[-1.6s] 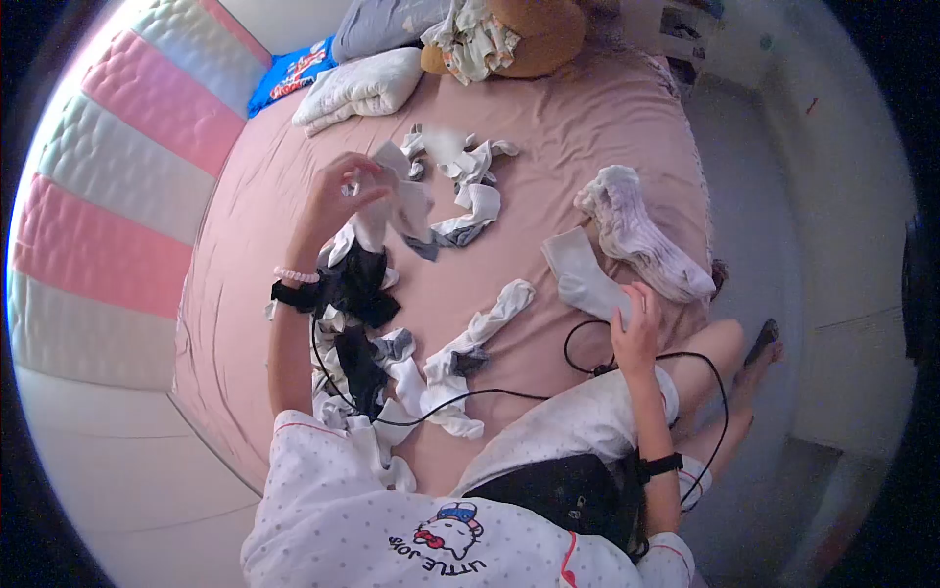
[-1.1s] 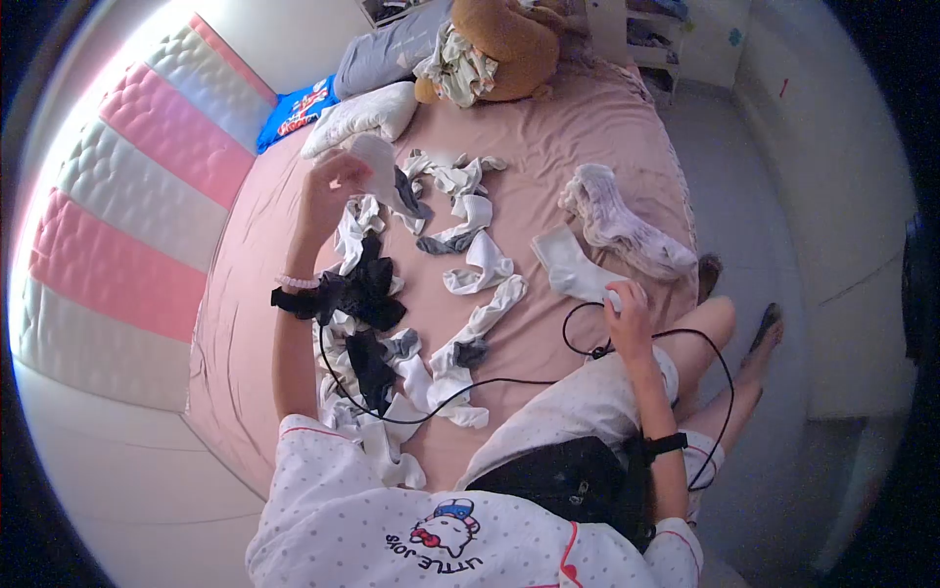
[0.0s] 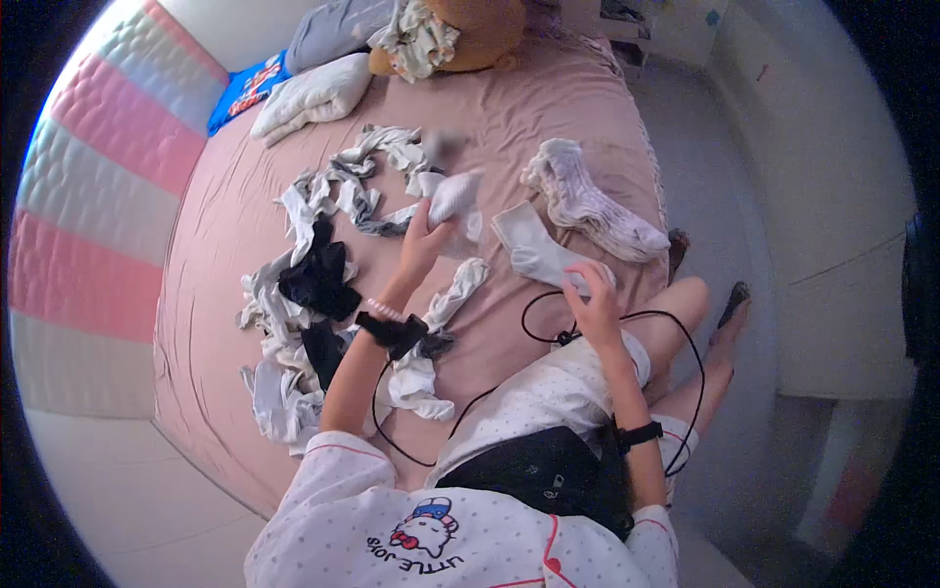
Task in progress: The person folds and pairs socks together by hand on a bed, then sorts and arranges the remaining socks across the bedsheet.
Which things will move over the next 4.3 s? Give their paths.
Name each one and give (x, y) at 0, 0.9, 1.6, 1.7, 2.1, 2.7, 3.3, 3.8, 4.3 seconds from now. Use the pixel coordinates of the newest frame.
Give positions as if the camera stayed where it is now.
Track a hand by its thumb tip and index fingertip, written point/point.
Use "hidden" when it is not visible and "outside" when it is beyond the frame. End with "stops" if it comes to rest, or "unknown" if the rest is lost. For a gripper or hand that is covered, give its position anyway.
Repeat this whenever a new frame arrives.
white sock with black logo: (455, 203) (551, 248) (557, 250) (556, 254) (550, 255) (552, 258) (557, 263) (545, 256) (543, 255)
left hand: (455, 220)/(446, 200) (523, 206)/(524, 208) (534, 233)/(535, 216) (536, 248)/(534, 224) (527, 263)/(526, 220) (523, 249)/(517, 216) (545, 261)/(560, 222) (511, 221)/(504, 213) (513, 221)/(505, 216)
right hand: (566, 282)/(572, 266) (596, 278)/(600, 270) (600, 269)/(609, 262) (603, 265)/(610, 260) (599, 267)/(608, 262) (606, 269)/(613, 266) (608, 274)/(618, 262) (593, 275)/(612, 258) (593, 277)/(612, 257)

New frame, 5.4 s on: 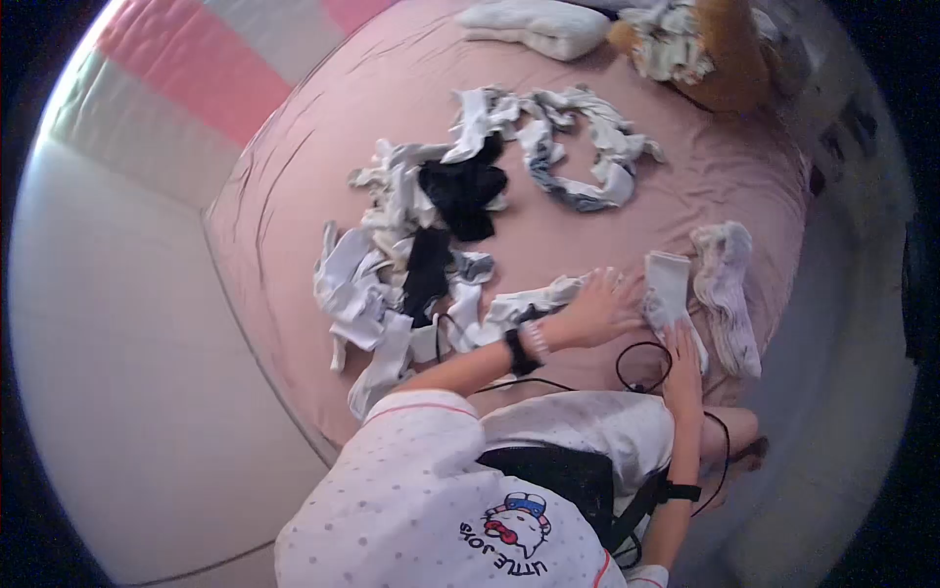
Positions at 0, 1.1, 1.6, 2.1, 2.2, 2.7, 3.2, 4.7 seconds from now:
white sock with black logo: (344, 279) (230, 314) (246, 297) (565, 349) (575, 341) (614, 351) (676, 322) (678, 317)
left hand: (631, 326)/(634, 271) (216, 317)/(221, 315) (212, 294)/(213, 280) (555, 350)/(561, 331) (575, 340)/(577, 315) (579, 329)/(586, 318) (678, 266)/(690, 256) (666, 344)/(695, 326)
right hand: (669, 356)/(669, 326) (685, 374)/(694, 353) (687, 374)/(695, 357) (561, 355)/(585, 298) (579, 333)/(597, 299) (686, 359)/(694, 356) (699, 365)/(705, 366) (658, 380)/(670, 379)

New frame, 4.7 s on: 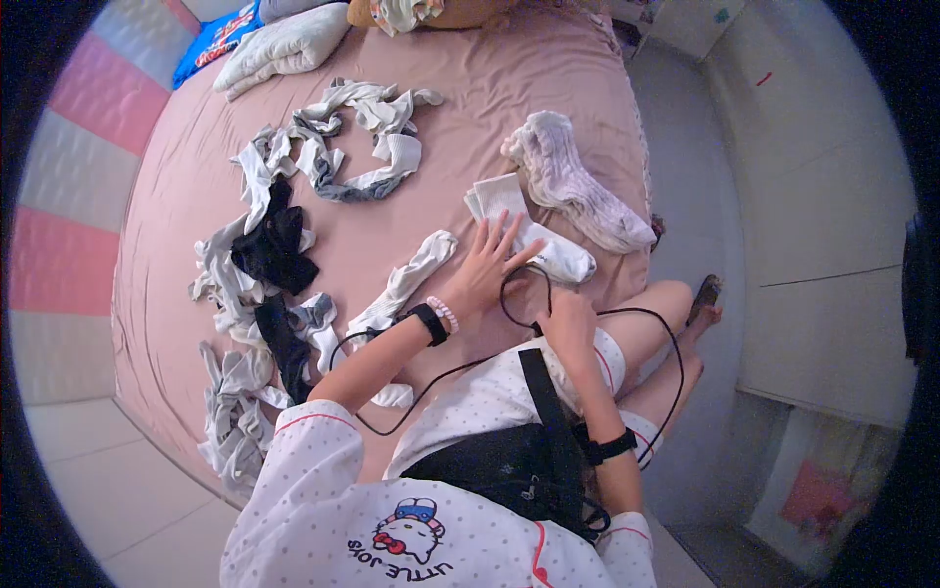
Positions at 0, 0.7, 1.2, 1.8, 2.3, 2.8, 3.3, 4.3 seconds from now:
cream sock: (246, 372) (246, 372) (246, 372) (246, 372) (240, 359) (272, 351) stops
left hand: (529, 271)/(547, 237) (494, 208)/(481, 203) (518, 242)/(517, 208) (285, 397)/(234, 380) (210, 378)/(206, 373) (233, 377)/(234, 372) (330, 433)/(292, 416) (338, 396)/(320, 392)
right hand: (546, 308)/(558, 299) (575, 262)/(591, 271) (563, 254)/(570, 232) (532, 267)/(529, 232) (550, 267)/(549, 243) (553, 265)/(550, 246) (554, 264)/(550, 248) (565, 258)/(562, 244)

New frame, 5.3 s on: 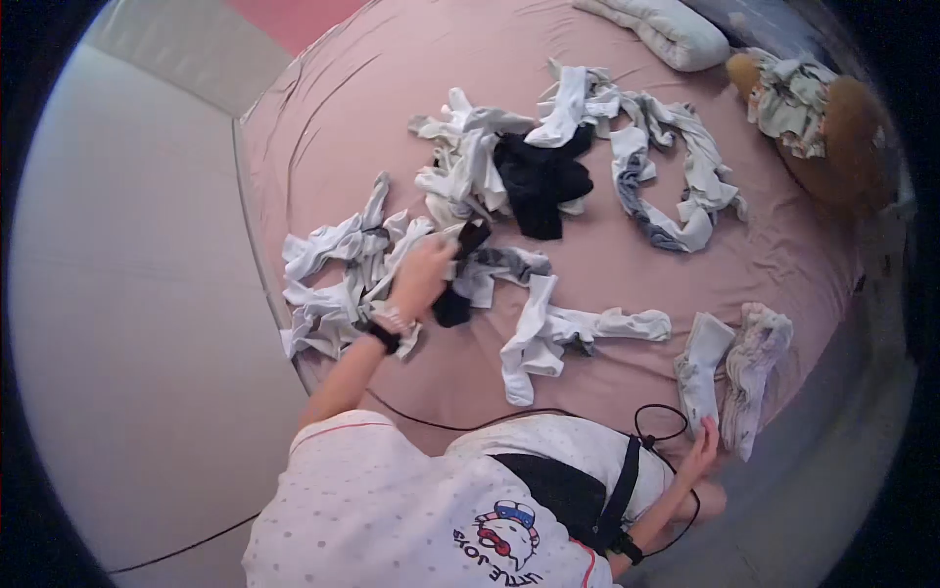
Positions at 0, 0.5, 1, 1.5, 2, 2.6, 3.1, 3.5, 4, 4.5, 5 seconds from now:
black sock: (460, 272) (426, 264) stops
beige sock: (444, 210) (444, 210) (420, 196) (440, 209) (440, 209) (440, 209) (440, 209) (440, 209) (440, 209) hidden hidden
bunch of white socks: (467, 147) (467, 147) (467, 147) (467, 147) (363, 100) (384, 154) stops
bunch of black socks: (540, 179) (540, 179) (540, 179) (540, 179) (540, 179) (540, 179) (540, 179) (487, 74) (416, 73) (519, 142) (519, 142)
small bunch of white socks: (587, 96) (587, 96) (587, 96) (587, 96) (587, 96) (587, 96) (587, 96) (587, 96) (587, 96) (587, 96) (532, 101)
left hand: (437, 264)/(455, 240) (422, 219)/(424, 196) (390, 175)/(392, 170) (428, 177)/(417, 141) (342, 100)/(336, 99) (456, 141)/(468, 121) (505, 171)/(509, 120) (471, 72)/(469, 66) (376, 26)/(397, 18) (581, 108)/(589, 71) (536, 77)/(524, 68)

